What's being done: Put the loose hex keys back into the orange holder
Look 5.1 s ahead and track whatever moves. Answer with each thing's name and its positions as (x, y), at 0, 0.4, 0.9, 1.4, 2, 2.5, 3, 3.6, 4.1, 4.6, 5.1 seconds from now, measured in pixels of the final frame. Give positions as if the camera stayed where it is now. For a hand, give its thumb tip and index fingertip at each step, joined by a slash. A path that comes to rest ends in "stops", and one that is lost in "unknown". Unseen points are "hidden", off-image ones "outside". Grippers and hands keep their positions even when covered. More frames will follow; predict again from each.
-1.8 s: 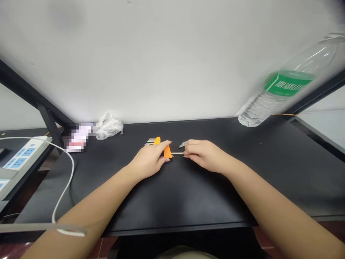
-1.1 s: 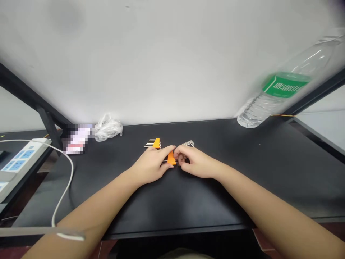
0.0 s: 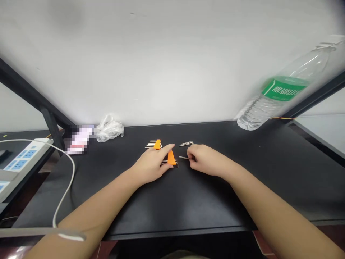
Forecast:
medium hex key: (185, 158) (180, 157) (179, 158) (171, 161) (170, 160) hidden hidden hidden hidden hidden hidden
medium-small hex key: hidden hidden hidden hidden (185, 145) (185, 149) (179, 156) (176, 158) (170, 160) hidden hidden
small hex key: hidden hidden hidden hidden hidden hidden hidden hidden hidden (187, 158) (179, 158)
right hand: (194, 161)/(193, 162) (188, 157)/(187, 161) (188, 158)/(185, 162) (183, 161)/(177, 162) (194, 146)/(188, 145) (194, 149)/(193, 153) (189, 156)/(187, 158) (187, 159)/(184, 162) (185, 157)/(180, 155) (194, 159)/(193, 161) (186, 159)/(183, 162)

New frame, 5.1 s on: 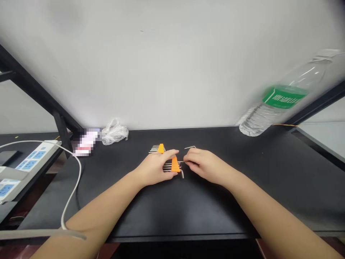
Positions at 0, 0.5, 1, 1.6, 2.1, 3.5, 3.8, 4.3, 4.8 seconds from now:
thin hex key: hidden hidden hidden (190, 156) (183, 158) (184, 157) (179, 163) (177, 161) hidden
smallest hex key: (190, 147) (190, 147) (190, 147) (190, 147) (190, 147) (190, 147) (190, 147) (189, 147) (188, 160)
left hand: (174, 174)/(178, 153) (177, 175)/(181, 152) (178, 175)/(182, 154) (175, 171)/(177, 151) (176, 172)/(178, 151) (177, 173)/(179, 153) (179, 177)/(184, 158) (177, 174)/(182, 152) (177, 175)/(181, 149)
right hand: (190, 163)/(186, 167) (185, 164)/(182, 164) (186, 156)/(188, 159) (197, 157)/(194, 158) (192, 163)/(189, 164) (192, 158)/(188, 161) (185, 163)/(184, 166) (195, 151)/(192, 145) (198, 164)/(196, 165)

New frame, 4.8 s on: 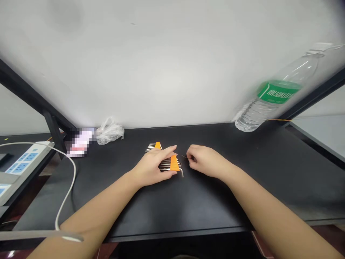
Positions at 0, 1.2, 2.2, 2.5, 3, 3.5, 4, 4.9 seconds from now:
orange hex key holder: (175, 164) (175, 165) (177, 166) (177, 165) (170, 156) (168, 153) (172, 157) (169, 154)
largest hex key: (173, 169) (173, 170) (176, 170) (176, 171) (168, 162) (183, 155) stops
large hex key: hidden hidden hidden hidden hidden hidden (170, 159) (189, 146)
smallest hex key: (185, 157) (181, 158) (178, 158) hidden hidden hidden hidden hidden
left hand: (173, 172)/(177, 147) (173, 174)/(177, 147) (175, 172)/(182, 151) (176, 173)/(180, 150) (171, 164)/(171, 142) (169, 160)/(169, 142) (173, 165)/(172, 144) (170, 162)/(168, 142)
right hand: (194, 160)/(193, 162) (190, 160)/(187, 164) (185, 164)/(184, 164) (181, 159)/(183, 160) (179, 164)/(178, 157) (194, 155)/(192, 155) (180, 160)/(176, 158) (197, 148)/(196, 148)

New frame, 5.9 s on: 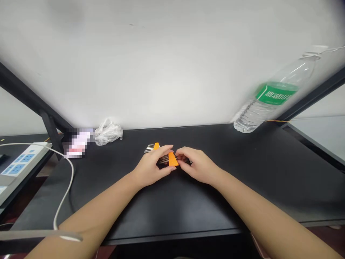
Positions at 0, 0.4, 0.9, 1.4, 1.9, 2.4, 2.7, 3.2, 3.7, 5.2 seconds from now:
orange hex key holder: (172, 160) (168, 154) (168, 155) (173, 161) (173, 161) (175, 165) (173, 162) (170, 161) (171, 162) (164, 150)
medium hex key: (171, 160) (186, 149) (181, 156) hidden hidden hidden hidden hidden hidden hidden
bunch of small hex keys: hidden hidden hidden hidden (172, 158) (173, 160) (180, 156) (185, 149) (186, 152) (180, 155)
left hand: (173, 168)/(173, 147) (169, 163)/(168, 146) (169, 163)/(169, 145) (173, 170)/(175, 149) (174, 171)/(174, 148) (175, 176)/(176, 151) (174, 173)/(174, 153) (171, 171)/(171, 151) (172, 173)/(172, 152) (166, 157)/(163, 141)
right hand: (181, 164)/(176, 161) (194, 151)/(189, 149) (188, 160)/(188, 158) (181, 162)/(175, 158) (179, 162)/(178, 156) (181, 164)/(178, 159) (185, 158)/(185, 156) (189, 147)/(191, 147) (193, 150)/(193, 151) (190, 159)/(189, 160)

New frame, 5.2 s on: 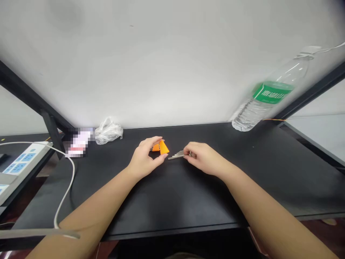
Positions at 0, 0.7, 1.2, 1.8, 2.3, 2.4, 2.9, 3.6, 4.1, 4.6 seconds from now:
orange hex key holder: (164, 148) (169, 154) (171, 156) (168, 156) (168, 155) (167, 156) (168, 156) (167, 156) (170, 159) (170, 157)
largest hex key: (177, 157) (174, 158) (170, 162) stops
large hex key: hidden hidden hidden (182, 155) (179, 157) (178, 157) (179, 155) (179, 156) (168, 162) (168, 161)
left hand: (165, 155)/(162, 139) (169, 161)/(170, 145) (171, 163)/(172, 150) (168, 164)/(168, 148) (168, 164)/(169, 148) (168, 164)/(169, 148) (168, 164)/(168, 148) (168, 165)/(169, 149) (169, 166)/(171, 154) (170, 166)/(171, 150)
right hand: (189, 157)/(188, 158) (182, 157)/(179, 155) (175, 159)/(175, 163) (190, 157)/(190, 160) (189, 158)/(185, 159) (190, 158)/(185, 159) (191, 158)/(185, 159) (192, 157)/(184, 160) (181, 165)/(178, 160) (192, 157)/(192, 159)

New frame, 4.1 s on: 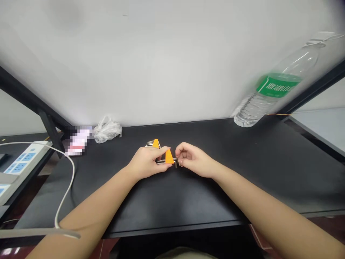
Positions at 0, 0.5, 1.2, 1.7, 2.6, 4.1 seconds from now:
medium hex key: hidden (183, 152) (178, 156) (170, 161) (168, 159) hidden
medium-small hex key: hidden hidden hidden hidden (185, 153) (169, 156)
right hand: (181, 162)/(177, 158) (192, 155)/(191, 156) (188, 156)/(186, 160) (184, 160)/(180, 157) (193, 156)/(193, 158) (191, 149)/(189, 148)

